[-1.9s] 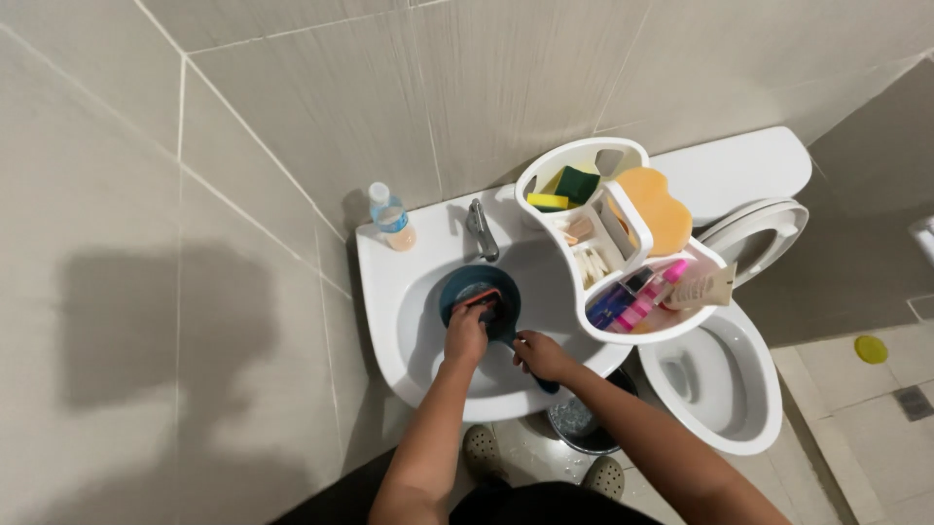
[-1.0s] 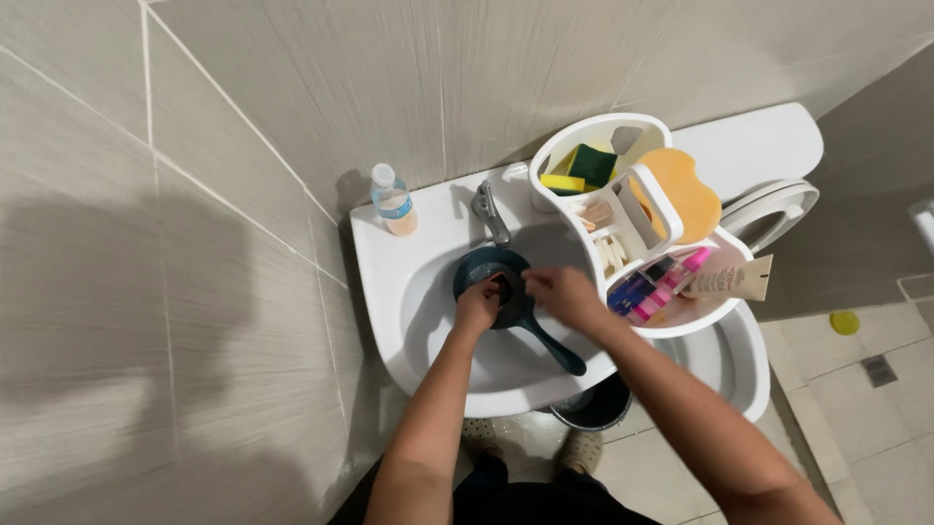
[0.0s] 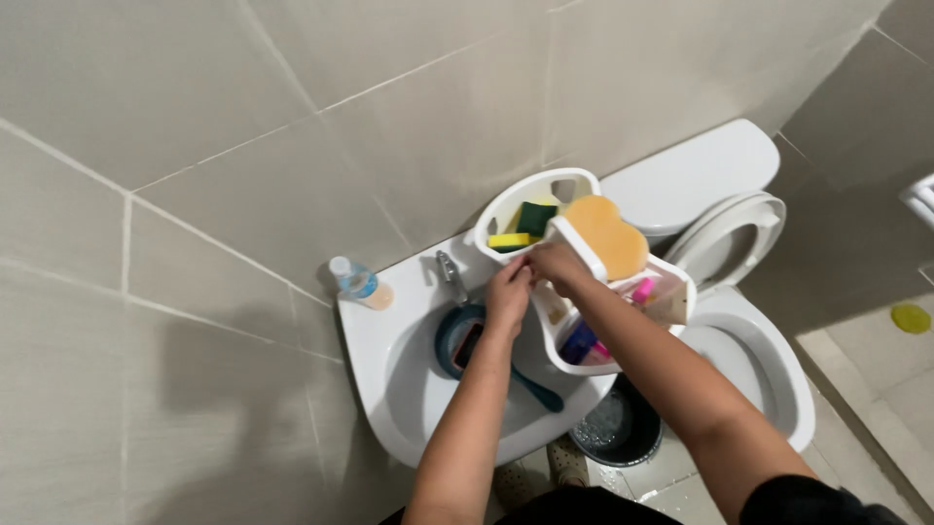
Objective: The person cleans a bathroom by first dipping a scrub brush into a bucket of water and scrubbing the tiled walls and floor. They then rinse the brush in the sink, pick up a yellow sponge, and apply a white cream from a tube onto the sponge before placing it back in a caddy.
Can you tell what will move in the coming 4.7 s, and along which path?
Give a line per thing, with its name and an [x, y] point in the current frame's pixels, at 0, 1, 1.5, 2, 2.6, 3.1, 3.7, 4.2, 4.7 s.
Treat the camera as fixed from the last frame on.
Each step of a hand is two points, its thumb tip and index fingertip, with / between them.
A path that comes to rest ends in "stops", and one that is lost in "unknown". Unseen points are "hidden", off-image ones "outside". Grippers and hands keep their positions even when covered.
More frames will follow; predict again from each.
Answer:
large yellow sponge: [607, 236] [607, 236] [607, 236] [607, 236] [607, 236] [607, 236] [607, 231] [622, 197] [594, 225]
left hand: [530, 263]/[527, 253] [516, 251]/[511, 238] [515, 250]/[510, 234] [514, 244]/[510, 231] [512, 244]/[514, 237] [581, 224]/[581, 218] [596, 230]/[595, 228] [583, 228]/[579, 217] [571, 228]/[564, 216]
right hand: [537, 280]/[531, 277] [526, 257]/[517, 258] [520, 257]/[508, 234] [515, 244]/[511, 232] [532, 242]/[521, 233] [614, 225]/[613, 220] [630, 231]/[635, 227] [658, 203]/[663, 201] [624, 224]/[628, 224]

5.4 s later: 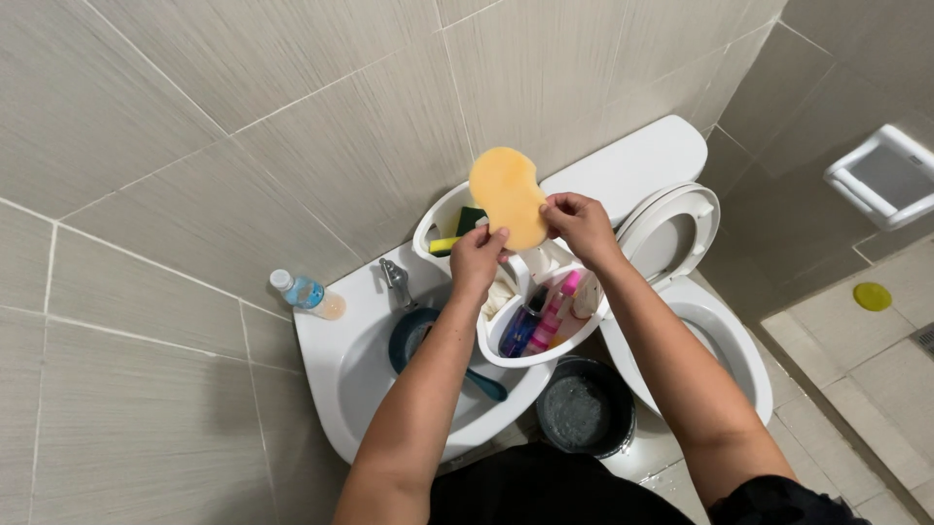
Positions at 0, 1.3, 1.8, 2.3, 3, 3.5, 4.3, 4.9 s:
large yellow sponge: [509, 197] [499, 204] [501, 228] [494, 230] [493, 237] [490, 234] [482, 234] [485, 243]
white sachet with faint print: hidden hidden [552, 235] [513, 259] [539, 247] [559, 260] [550, 272] [548, 271]
left hand: [506, 229]/[492, 222] [492, 228]/[487, 226] [506, 256]/[501, 258] [503, 265]/[498, 265] [497, 265]/[496, 264] [492, 258]/[489, 261] [488, 259]/[485, 262] [488, 266]/[486, 268]
right hand: [540, 209]/[541, 208] [545, 251]/[547, 253] [568, 250]/[567, 251] [524, 278]/[526, 277] [548, 265]/[551, 269] [567, 279]/[568, 284] [558, 287]/[556, 293] [554, 290]/[552, 292]

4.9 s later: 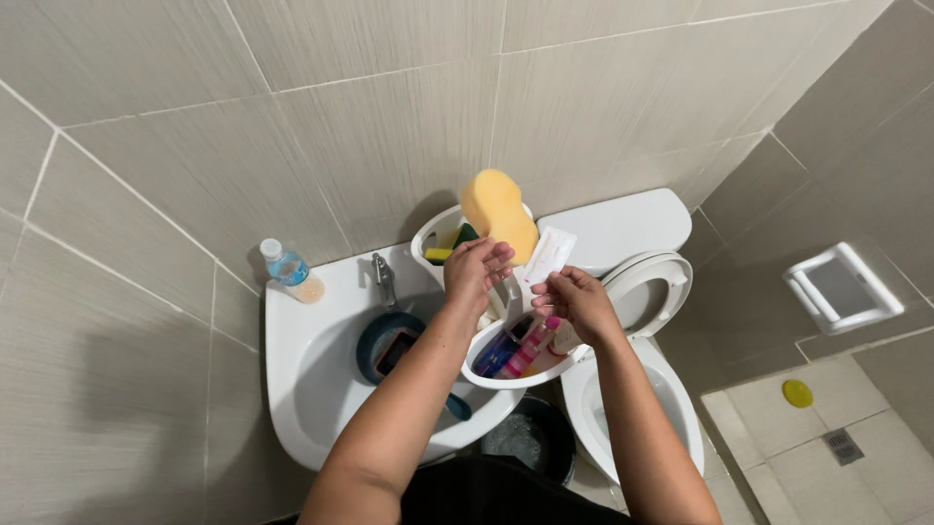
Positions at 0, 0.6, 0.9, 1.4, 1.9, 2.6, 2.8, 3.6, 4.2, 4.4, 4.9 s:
large yellow sponge: [499, 214] [494, 208] [492, 208] [498, 208] [486, 208] [496, 200] [496, 202] [502, 194] [519, 217] [517, 216] [501, 197]
white sachet with faint print: [549, 255] [517, 250] [510, 251] [511, 246] [548, 242] [549, 249] [550, 249] [552, 250] [557, 254] [565, 249] [558, 243]
left hand: [493, 238]/[488, 240] [485, 242]/[481, 242] [483, 244]/[478, 243] [486, 245]/[483, 244] [478, 235]/[474, 234] [489, 227]/[484, 227] [488, 229]/[482, 230] [496, 223]/[490, 224] [515, 239]/[512, 241] [512, 236]/[509, 238] [496, 222]/[490, 223]
right hand: [551, 275]/[547, 277] [521, 271]/[520, 276] [512, 270]/[515, 276] [514, 258]/[515, 261] [547, 255]/[545, 257] [555, 261]/[550, 267] [556, 264]/[555, 269] [559, 266]/[555, 267] [567, 270]/[564, 271] [576, 265]/[572, 266] [573, 257]/[571, 256]

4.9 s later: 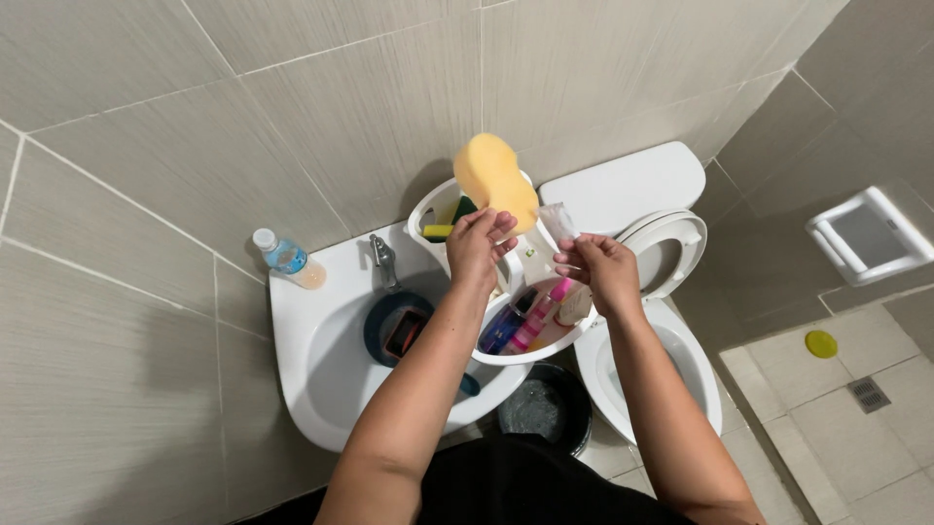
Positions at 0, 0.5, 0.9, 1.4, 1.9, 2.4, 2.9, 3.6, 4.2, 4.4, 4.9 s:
large yellow sponge: [496, 182] [488, 182] [490, 182] [492, 181] [492, 186] [486, 191] [492, 204] [498, 199] [503, 191] [495, 194] [513, 190]
white sachet with faint print: [559, 226] [546, 222] hidden hidden hidden hidden hidden [532, 251] [558, 241] [579, 217] [534, 225]
left hand: [493, 209]/[487, 210] [486, 211]/[482, 211] [490, 209]/[485, 210] [491, 209]/[486, 209] [491, 213]/[484, 213] [479, 210]/[473, 211] [484, 223]/[479, 223] [490, 217]/[485, 218] [491, 216]/[486, 216] [491, 217]/[486, 217] [505, 226]/[499, 226]
right hand: [576, 240]/[573, 239] [551, 248]/[549, 239] [542, 243]/[536, 238] [557, 238]/[559, 232] [529, 246]/[531, 253] [522, 251]/[522, 259] [522, 258]/[527, 261] [542, 250]/[556, 243] [588, 238]/[600, 237] [613, 225]/[629, 226] [561, 238]/[564, 216]

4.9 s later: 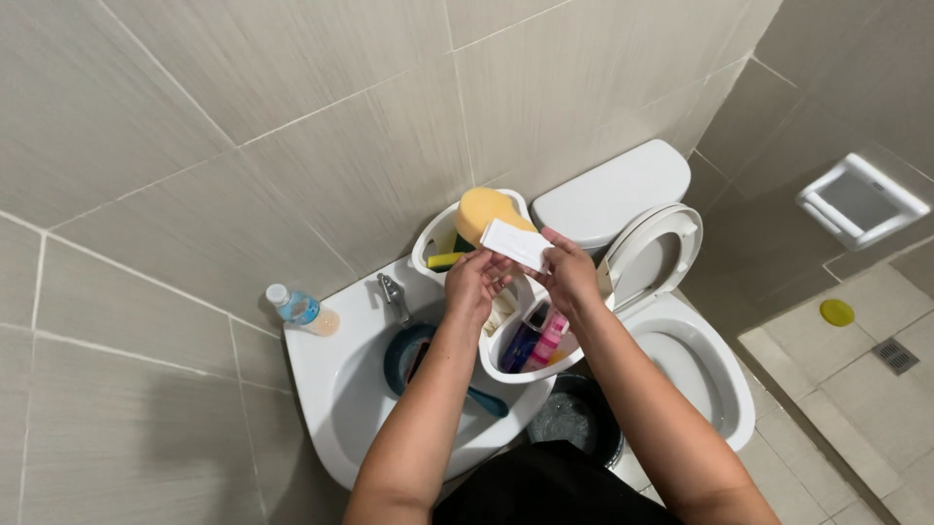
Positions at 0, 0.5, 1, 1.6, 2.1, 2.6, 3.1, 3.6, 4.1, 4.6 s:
large yellow sponge: [492, 216] [493, 218] [494, 227] [494, 226] [486, 225] [485, 223] [484, 219] [484, 219] [482, 223] [459, 203]
white sachet with green logo: hidden hidden [527, 253] [553, 210] [534, 227] [515, 245] [552, 221] [520, 243] hidden hidden
left hand: [490, 250]/[485, 252] [493, 253]/[489, 255] [500, 257]/[489, 260] [500, 259]/[490, 259] [499, 257]/[488, 259] [491, 255]/[483, 254] [490, 251]/[480, 251] [494, 248]/[484, 250] [474, 226]/[484, 248] [459, 224]/[455, 228]
right hand: [543, 252]/[544, 232] [529, 252]/[544, 240] [537, 243]/[546, 248] [578, 225]/[584, 207] [561, 231]/[563, 216] [524, 267]/[525, 250] [568, 239]/[563, 233] [551, 233]/[544, 232] [546, 238]/[544, 241] [553, 259]/[551, 260]

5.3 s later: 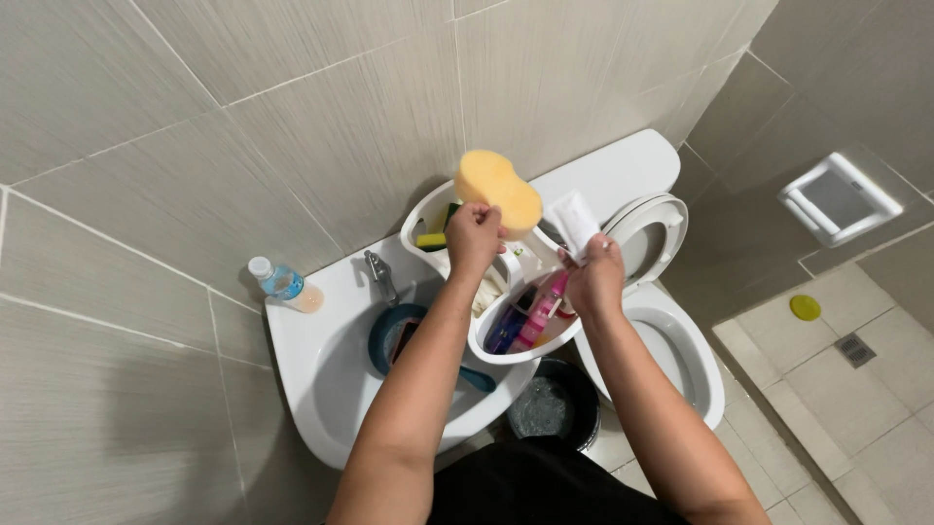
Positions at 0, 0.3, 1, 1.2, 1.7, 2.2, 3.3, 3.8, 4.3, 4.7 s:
large yellow sponge: [499, 193] [540, 219] [531, 227] stops
white sachet with faint print: [574, 225] [585, 228] [521, 253] [481, 275] [404, 320] [408, 328] [427, 319] [427, 300] [433, 299] [439, 304]
left hand: [497, 212]/[495, 213] [543, 237]/[545, 239] [474, 254]/[491, 231] [443, 267]/[457, 248] [409, 311]/[404, 300] [411, 323]/[406, 319] [427, 313]/[427, 318] [430, 309]/[425, 312] [437, 317]/[434, 319] [441, 304]/[437, 311]
right hand: [603, 237]/[597, 234] [607, 236]/[610, 233] [532, 262]/[540, 250] [491, 282]/[497, 266] [403, 296]/[407, 294] [406, 303]/[410, 297] [423, 293]/[426, 291] [421, 298]/[430, 287] [437, 266]/[435, 264] [434, 281]/[437, 275]

